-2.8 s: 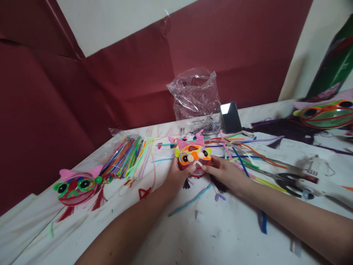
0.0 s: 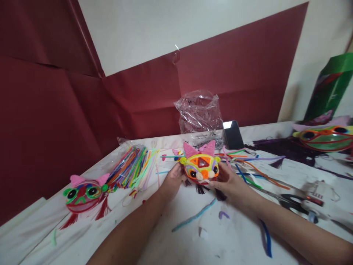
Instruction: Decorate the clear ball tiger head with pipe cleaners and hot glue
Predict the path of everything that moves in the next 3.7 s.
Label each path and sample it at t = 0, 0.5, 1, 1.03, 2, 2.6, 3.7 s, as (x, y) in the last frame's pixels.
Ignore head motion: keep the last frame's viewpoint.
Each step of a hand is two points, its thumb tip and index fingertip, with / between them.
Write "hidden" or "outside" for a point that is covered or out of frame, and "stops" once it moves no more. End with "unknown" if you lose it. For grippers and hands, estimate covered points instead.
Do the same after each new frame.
orange-faced tiger head ball with purple tassels: (200, 168) (196, 176) (200, 180) (200, 180) (200, 184) (201, 177) (200, 179)
left hand: (190, 177)/(188, 160) (193, 181)/(188, 165) (201, 187)/(191, 168) (202, 188)/(192, 168) (197, 180)/(196, 179) (198, 194)/(190, 161) (201, 199)/(193, 163)
right hand: (207, 182)/(206, 165) (204, 189)/(205, 171) (210, 177)/(206, 167) (209, 176)/(207, 168) (208, 179)/(208, 180) (209, 192)/(206, 161) (206, 190)/(204, 162)

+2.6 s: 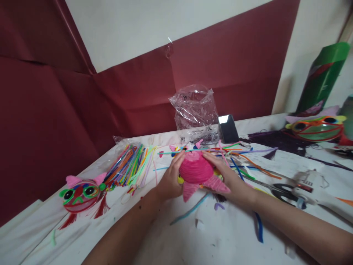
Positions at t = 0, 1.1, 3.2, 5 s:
orange-faced tiger head ball with purple tassels: (197, 172) (196, 174) (192, 166) (195, 170)
left hand: (194, 188)/(185, 156) (197, 192)/(189, 158) (195, 176)/(187, 164) (197, 181)/(187, 165)
right hand: (204, 185)/(201, 156) (201, 184)/(199, 157) (342, 187)/(330, 184) unknown

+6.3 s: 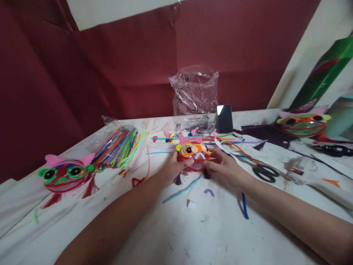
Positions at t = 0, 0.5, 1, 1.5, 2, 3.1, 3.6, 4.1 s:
orange-faced tiger head ball with purple tassels: (193, 156) (191, 156) (194, 156) (192, 155) (191, 153) (192, 155) (185, 150) hidden
left hand: (194, 159)/(188, 153) (193, 160)/(186, 149) (198, 166)/(188, 152) (197, 166)/(186, 150) (192, 164)/(184, 149) (194, 166)/(186, 150) (186, 157)/(179, 146) unknown
right hand: (203, 161)/(203, 152) (202, 162)/(202, 154) (201, 164)/(206, 155) (202, 162)/(205, 154) (204, 162)/(206, 155) (211, 160)/(211, 165) (221, 149)/(221, 157) (213, 152)/(216, 161)

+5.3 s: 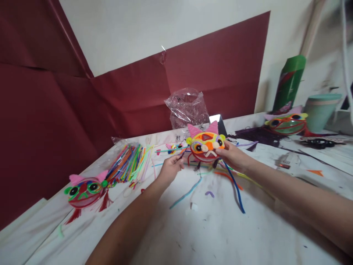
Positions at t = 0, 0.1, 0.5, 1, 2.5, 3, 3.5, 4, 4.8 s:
orange-faced tiger head ball with purple tassels: (206, 145) (208, 142) (204, 126) (198, 138) (183, 154) (181, 156) stops
left hand: (186, 160)/(186, 161) (182, 157)/(183, 160) (176, 164)/(176, 164) (179, 167)/(179, 168) (183, 160)/(176, 153) (184, 162)/(174, 155) (186, 165)/(175, 155) stops
right hand: (212, 151)/(210, 143) (215, 147)/(213, 138) (208, 131)/(211, 125) (203, 138)/(206, 139) (186, 159)/(187, 150) (183, 164)/(186, 152) (187, 162)/(186, 152) stops

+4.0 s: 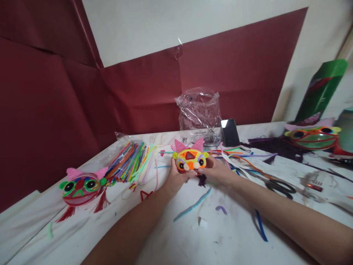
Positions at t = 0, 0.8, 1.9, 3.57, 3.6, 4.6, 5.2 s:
orange-faced tiger head ball with purple tassels: (190, 160) (189, 160) (205, 141) hidden hidden (212, 144) (212, 144)
red pipe cleaner: (197, 161) (197, 161) (197, 161) (197, 161) (197, 161) (197, 161) (212, 182)
left hand: (196, 172)/(183, 159) (196, 171)/(182, 158) (191, 166)/(187, 160) (192, 168)/(194, 171) (192, 168)/(194, 171) (198, 173)/(199, 172) (205, 213)/(211, 212)
right hand: (197, 167)/(195, 157) (197, 168)/(195, 157) (207, 144)/(209, 141) unknown

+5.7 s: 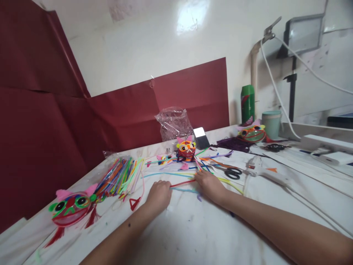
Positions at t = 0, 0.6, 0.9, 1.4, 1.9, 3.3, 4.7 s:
red pipe cleaner: (183, 184) (186, 186) (184, 185) (184, 181) (186, 187) (184, 174) (189, 171)
left hand: (171, 191)/(171, 190) (169, 190)/(171, 196) (164, 192)/(165, 196) (168, 188)/(170, 192) (167, 190)/(170, 193) (164, 183)/(166, 185) (160, 183)/(156, 185)
right hand: (201, 182)/(197, 185) (203, 180)/(199, 185) (203, 178)/(200, 183) (199, 178)/(190, 174) (197, 184)/(195, 189) unknown

